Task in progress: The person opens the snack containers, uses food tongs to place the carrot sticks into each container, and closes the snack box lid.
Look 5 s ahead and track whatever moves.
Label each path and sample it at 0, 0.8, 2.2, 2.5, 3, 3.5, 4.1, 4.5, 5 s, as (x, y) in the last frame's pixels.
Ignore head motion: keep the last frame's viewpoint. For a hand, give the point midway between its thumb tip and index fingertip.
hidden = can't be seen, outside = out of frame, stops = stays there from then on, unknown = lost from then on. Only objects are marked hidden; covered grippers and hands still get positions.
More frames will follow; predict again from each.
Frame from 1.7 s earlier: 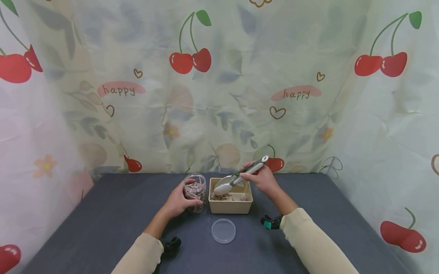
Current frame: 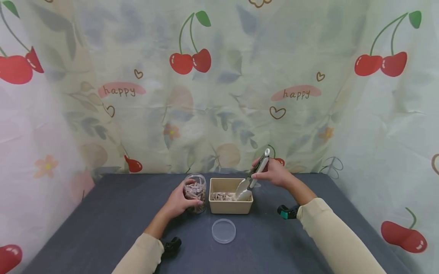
metal food tongs: (253, 175) (251, 172) (253, 174) (252, 174) (251, 173) (243, 171) (240, 174) (242, 179) (243, 179)
right hand: (252, 171) (249, 167) (250, 169) (250, 170) (249, 167) (242, 166) (241, 169) (242, 174) (243, 174)

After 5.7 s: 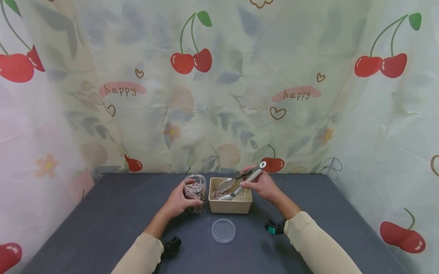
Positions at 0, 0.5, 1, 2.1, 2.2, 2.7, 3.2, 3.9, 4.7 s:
metal food tongs: (241, 181) (241, 183) (240, 181) (236, 158) (233, 158) (220, 162) (218, 165) (229, 159) (249, 165)
bunch of pinkish snack sticks: (219, 196) (217, 192) (218, 191) (207, 166) (203, 166) (193, 175) (193, 187) (195, 183) (195, 183)
right hand: (241, 176) (242, 177) (242, 176) (238, 153) (235, 153) (223, 158) (221, 160) (232, 154) (251, 160)

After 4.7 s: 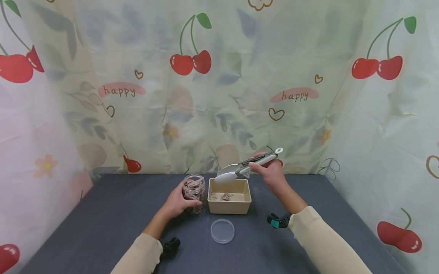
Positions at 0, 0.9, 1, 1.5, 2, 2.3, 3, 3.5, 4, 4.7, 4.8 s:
metal food tongs: (248, 166) (249, 183) (249, 183) (245, 184) (241, 184) (241, 182) (238, 183) (242, 174) (238, 160) (226, 162) (225, 163)
right hand: (250, 160) (250, 176) (250, 177) (246, 179) (243, 179) (241, 178) (238, 178) (242, 169) (241, 156) (229, 157) (228, 158)

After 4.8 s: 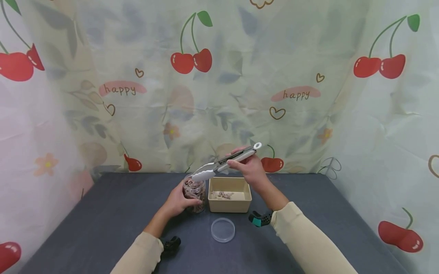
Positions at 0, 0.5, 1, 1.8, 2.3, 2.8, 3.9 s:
metal food tongs: (226, 162) (214, 164) (220, 163) (242, 157) (261, 158) (276, 163) (287, 179)
right hand: (228, 157) (216, 160) (222, 158) (244, 151) (262, 153) (276, 159) (288, 174)

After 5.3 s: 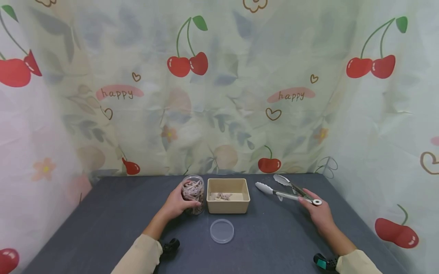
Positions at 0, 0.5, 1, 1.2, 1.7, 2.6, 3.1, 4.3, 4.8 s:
right hand: (298, 191) (301, 199) (301, 205) (301, 208) (300, 211) (284, 200) (250, 205) (220, 226) (218, 224)

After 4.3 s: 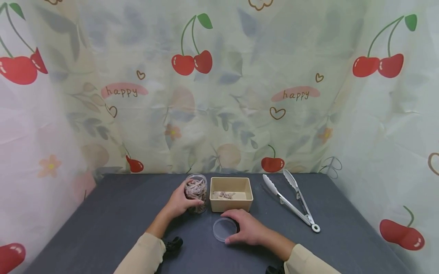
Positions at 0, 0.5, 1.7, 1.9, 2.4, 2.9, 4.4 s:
round clear plastic lid: (225, 230) (223, 226) (203, 182) (199, 182) (196, 182) stops
right hand: (223, 225) (221, 223) (205, 182) (201, 180) (195, 182) stops

